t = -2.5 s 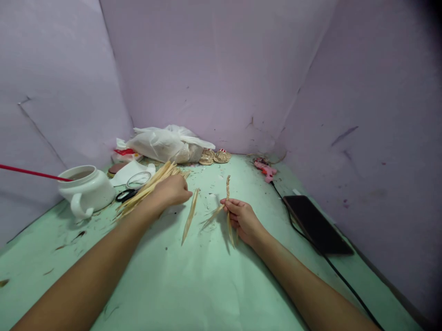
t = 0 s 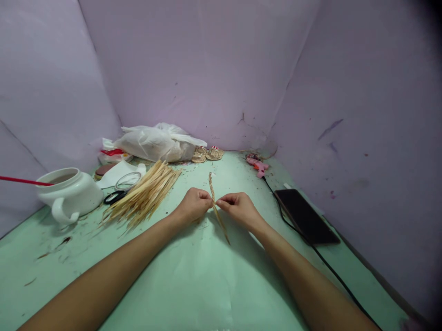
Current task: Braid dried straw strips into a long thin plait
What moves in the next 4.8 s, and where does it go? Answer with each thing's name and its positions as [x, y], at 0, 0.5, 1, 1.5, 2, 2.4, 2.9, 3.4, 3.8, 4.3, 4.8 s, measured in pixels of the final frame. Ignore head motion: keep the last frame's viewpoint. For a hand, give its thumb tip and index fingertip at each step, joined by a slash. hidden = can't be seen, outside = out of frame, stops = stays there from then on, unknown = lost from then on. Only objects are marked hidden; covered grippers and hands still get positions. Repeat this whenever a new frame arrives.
dried straw strip: [188, 236] [192, 238] [196, 245] [191, 238] [187, 232] [212, 246] [215, 247] [216, 249] [229, 248] [225, 241] [188, 228]
left hand: [212, 205]/[211, 208] [209, 204]/[210, 205] [214, 205]/[214, 208] [213, 205]/[211, 210] [210, 206]/[210, 205] [217, 207]/[211, 205] [223, 204]/[213, 201] [222, 206]/[209, 208] [222, 208]/[214, 208] [221, 198]/[212, 203] [202, 195]/[199, 194]
right hand: [217, 202]/[216, 207] [210, 221]/[205, 219] [216, 204]/[214, 208] [216, 204]/[217, 212] [216, 204]/[214, 211] [216, 205]/[211, 205] [215, 204]/[211, 203] [215, 203]/[211, 203] [217, 203]/[214, 204] [219, 200]/[215, 199] [218, 199]/[215, 202]

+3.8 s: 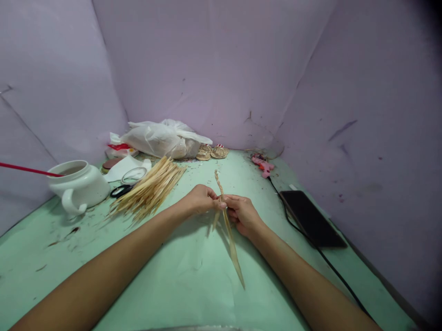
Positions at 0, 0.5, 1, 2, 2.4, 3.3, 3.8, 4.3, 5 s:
dried straw strip: [233, 246] [229, 239] [193, 224] [207, 223] hidden hidden hidden hidden hidden
left hand: [227, 206]/[218, 205] [227, 196]/[217, 201] [207, 192]/[205, 191] [215, 194]/[207, 202] [213, 202]/[211, 202] [213, 207]/[210, 208] [221, 212]/[222, 208] [226, 233]/[229, 229] [220, 209]/[218, 208]

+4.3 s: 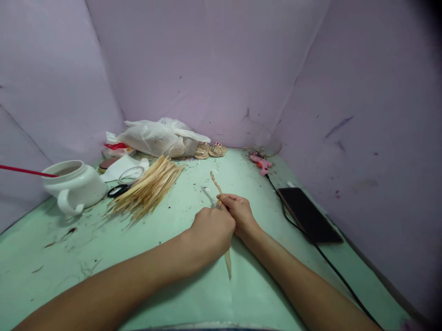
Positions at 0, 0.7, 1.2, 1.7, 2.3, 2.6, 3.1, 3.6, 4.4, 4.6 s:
left hand: [224, 230]/[226, 227] [218, 207]/[216, 206] [209, 206]/[213, 197] [222, 200]/[217, 204] [218, 198]/[212, 203] [218, 198]/[213, 201] [212, 202]/[213, 203] [216, 200]/[215, 203] [210, 198]/[212, 198] [213, 196]/[215, 198]

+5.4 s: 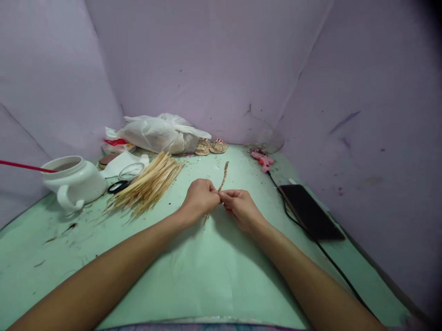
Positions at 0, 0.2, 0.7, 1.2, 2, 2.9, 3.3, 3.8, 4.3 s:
left hand: [215, 197]/[215, 199] [216, 195]/[216, 200] [223, 212]/[227, 206] [222, 196]/[222, 198] [215, 195]/[216, 200] [215, 193]/[214, 196] [219, 198]/[217, 201] [220, 195]/[215, 199] [181, 181]/[179, 181]
right hand: [218, 195]/[218, 201] [221, 192]/[220, 200] [223, 192]/[220, 191] [219, 191]/[216, 193] [222, 195]/[219, 198] [228, 186]/[225, 189] [217, 195]/[216, 203] [221, 194]/[223, 198] [224, 190]/[225, 193]

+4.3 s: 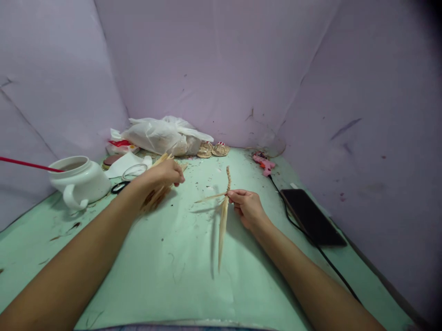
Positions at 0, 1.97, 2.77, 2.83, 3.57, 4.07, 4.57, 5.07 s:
dried straw strip: hidden hidden [201, 188] [202, 188] [188, 213] [184, 219] [182, 234] [179, 236]
right hand: [227, 193]/[227, 195] [223, 194]/[224, 198] [223, 195]/[223, 199] [222, 196]/[223, 199] [221, 197]/[222, 200] [222, 196]/[222, 199] [221, 197]/[220, 200] [220, 198]/[219, 201]

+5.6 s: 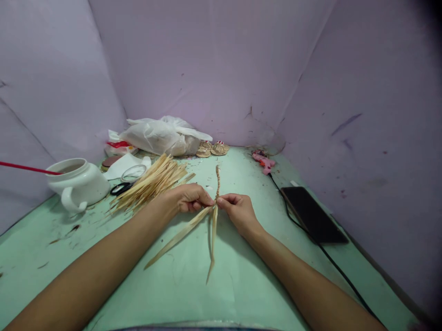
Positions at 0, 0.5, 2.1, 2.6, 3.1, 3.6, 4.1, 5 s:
dried straw strip: [180, 235] [197, 231] [223, 225] [224, 224] [226, 222] [223, 219] [218, 218] [217, 214]
left hand: [217, 204]/[209, 204] [225, 204]/[216, 201] [216, 199]/[218, 200] [217, 197]/[214, 198] [220, 195]/[218, 198] [218, 192]/[217, 195] [220, 190]/[216, 194] [220, 190]/[213, 193]
right hand: [217, 200]/[215, 202] [220, 203]/[219, 203] [222, 197]/[221, 202] [216, 203]/[212, 205] [225, 196]/[224, 197] [223, 195]/[222, 194] [226, 189]/[224, 193] [222, 193]/[221, 199]

